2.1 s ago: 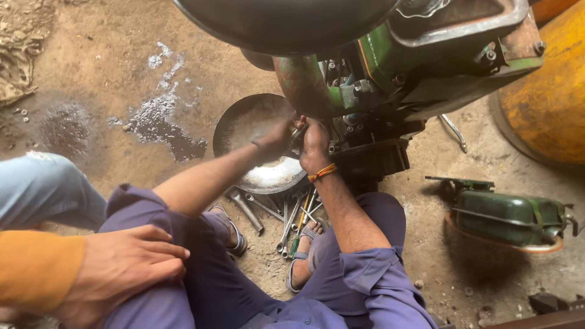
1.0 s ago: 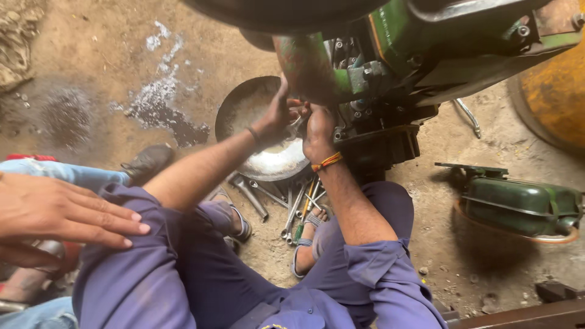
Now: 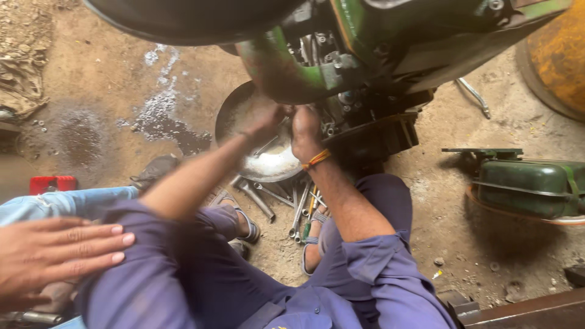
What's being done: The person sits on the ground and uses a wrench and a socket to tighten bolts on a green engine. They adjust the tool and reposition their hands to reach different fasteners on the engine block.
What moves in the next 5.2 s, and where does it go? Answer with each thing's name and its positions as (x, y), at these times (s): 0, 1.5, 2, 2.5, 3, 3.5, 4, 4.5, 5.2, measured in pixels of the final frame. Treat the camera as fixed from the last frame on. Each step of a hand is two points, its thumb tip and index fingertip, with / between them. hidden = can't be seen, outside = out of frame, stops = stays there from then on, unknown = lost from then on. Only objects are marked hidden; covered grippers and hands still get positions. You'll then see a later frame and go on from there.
silver open-end wrench: (285, 119) (249, 100) (259, 60) (267, 66) (303, 93) hidden hidden hidden hidden
left hand: (279, 107)/(285, 93) (293, 86)/(296, 86) (306, 84)/(314, 61) (305, 85)/(317, 70) (305, 103)/(298, 99) (302, 130)/(298, 126) (276, 132)/(273, 135) (283, 132)/(273, 138) (283, 131)/(267, 138)
right hand: (294, 98)/(292, 99) (263, 136)/(263, 139) (265, 144)/(271, 137) (271, 144)/(280, 136) (312, 108)/(318, 110) (319, 75)/(335, 62) (330, 58)/(346, 65) (327, 65)/(346, 65) (321, 61)/(340, 65)

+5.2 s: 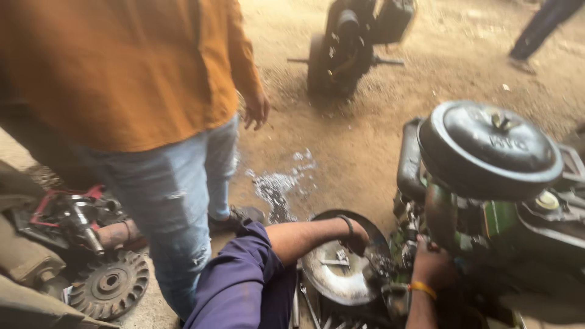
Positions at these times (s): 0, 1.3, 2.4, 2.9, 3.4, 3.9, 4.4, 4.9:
silver open-end wrench: hidden (410, 228) hidden (415, 267) (415, 252) (403, 244) (410, 221) (416, 266)
left hand: (362, 260)/(348, 256) (412, 240)/(397, 234) (410, 259)/(404, 252) (405, 298)/(404, 286) (415, 265)/(408, 271) (398, 250)/(390, 246) (407, 239)/(401, 238) (401, 289)/(399, 283)
right hand: (419, 236)/(431, 250) (422, 268)/(427, 261) (424, 266)/(430, 260) (425, 259)/(428, 257) (424, 261)/(426, 256) (422, 263)/(424, 261) stops

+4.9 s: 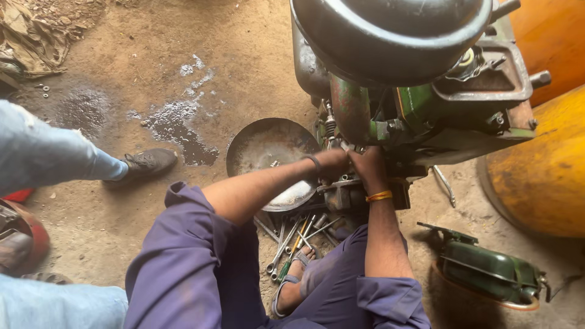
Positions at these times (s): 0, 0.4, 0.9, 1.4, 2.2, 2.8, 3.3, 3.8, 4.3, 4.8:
silver open-end wrench: (345, 148) hidden hidden hidden hidden hidden (294, 151) (294, 145) (328, 99) (341, 91)
left hand: (336, 174)/(334, 170) (317, 161)/(313, 162) (285, 165)/(281, 168) (292, 157)/(292, 158) (302, 159)/(301, 158) (309, 162)/(308, 161) (291, 158)/(286, 154) (284, 147)/(281, 146) (316, 106)/(315, 104) (335, 91)/(336, 100)
right hand: (347, 151)/(352, 141) (346, 134)/(357, 138) (348, 131)/(361, 137) (343, 131)/(356, 135) (344, 131)/(359, 134) (343, 132)/(357, 133) (351, 142)/(351, 135) (385, 147)/(384, 145) (391, 144)/(399, 147) (399, 154)/(399, 160)

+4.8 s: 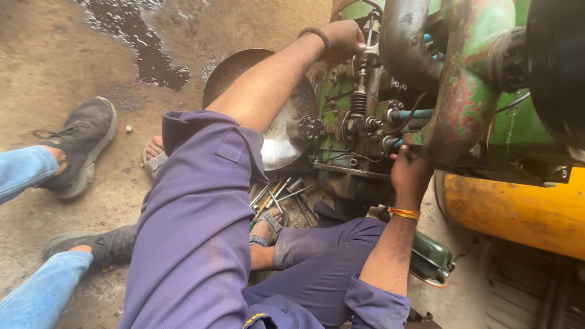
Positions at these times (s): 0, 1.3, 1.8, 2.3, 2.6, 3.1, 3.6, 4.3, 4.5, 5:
silver open-end wrench: (367, 49) (355, 65) (356, 64) (364, 81) (349, 54) (325, 5) (324, 32) (337, 37) (335, 35) (366, 41)
left hand: (362, 47)/(357, 59) outside outside (379, 21)/(374, 42) (391, 67)/(389, 67) (381, 32)/(366, 28) (378, 41)/(373, 35) (394, 47)/(383, 42) (392, 48)/(382, 45) (369, 44)/(352, 41)
right hand: (403, 145)/(399, 150) (380, 69)/(366, 55) (377, 66)/(369, 51) (372, 76)/(367, 69) (356, 94)/(351, 88) (325, 154)/(333, 137) (312, 160)/(321, 140) (306, 163)/(312, 139) (307, 165)/(314, 140) (312, 165)/(316, 139)

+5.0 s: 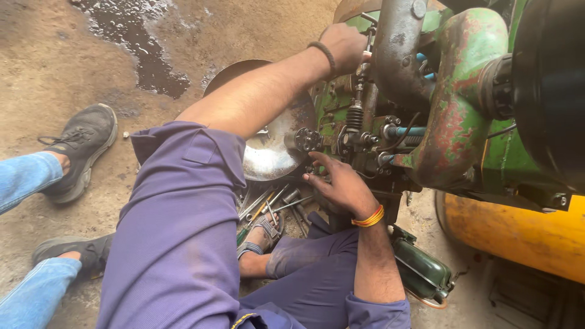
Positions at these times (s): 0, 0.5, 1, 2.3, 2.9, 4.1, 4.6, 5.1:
silver open-end wrench: (366, 55) (384, 86) (371, 56) (372, 63) (392, 96) hidden hidden hidden
left hand: (369, 58)/(352, 54) (384, 113)/(381, 113) (373, 48)/(354, 45) (373, 57)/(357, 61) (400, 114)/(395, 113) (395, 22)/outside (401, 18)/outside (392, 20)/(392, 1)
right hand: (306, 178)/(312, 152) (299, 179)/(305, 157) (310, 175)/(317, 152) (334, 150)/(357, 150) (327, 161)/(355, 145) (328, 135)/(357, 127) (325, 132)/(352, 125) (325, 134)/(351, 128)

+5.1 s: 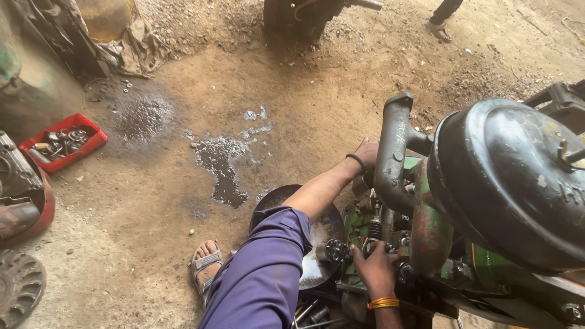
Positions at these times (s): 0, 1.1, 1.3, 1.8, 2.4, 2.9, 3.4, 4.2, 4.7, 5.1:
silver open-end wrench: hidden hidden hidden hidden (361, 164) (355, 165) (349, 167) (349, 165) (350, 160) (351, 155)
left hand: (399, 163)/(398, 151) (424, 232)/(416, 229) (411, 217)/(403, 213) (411, 184)/(403, 178) (398, 182)/(393, 176) (409, 209)/(405, 206) (396, 177)/(396, 174) (403, 167)/(406, 164) (400, 167)/(404, 163) (398, 168)/(401, 164)
right hand: (352, 246)/(377, 244) (358, 253)/(378, 250) (358, 254)/(383, 250) (360, 255)/(383, 254) (352, 244)/(375, 245) (343, 231)/(369, 222) (339, 237)/(368, 232) (334, 238)/(360, 231) (336, 241)/(361, 233) (336, 243)/(359, 236)

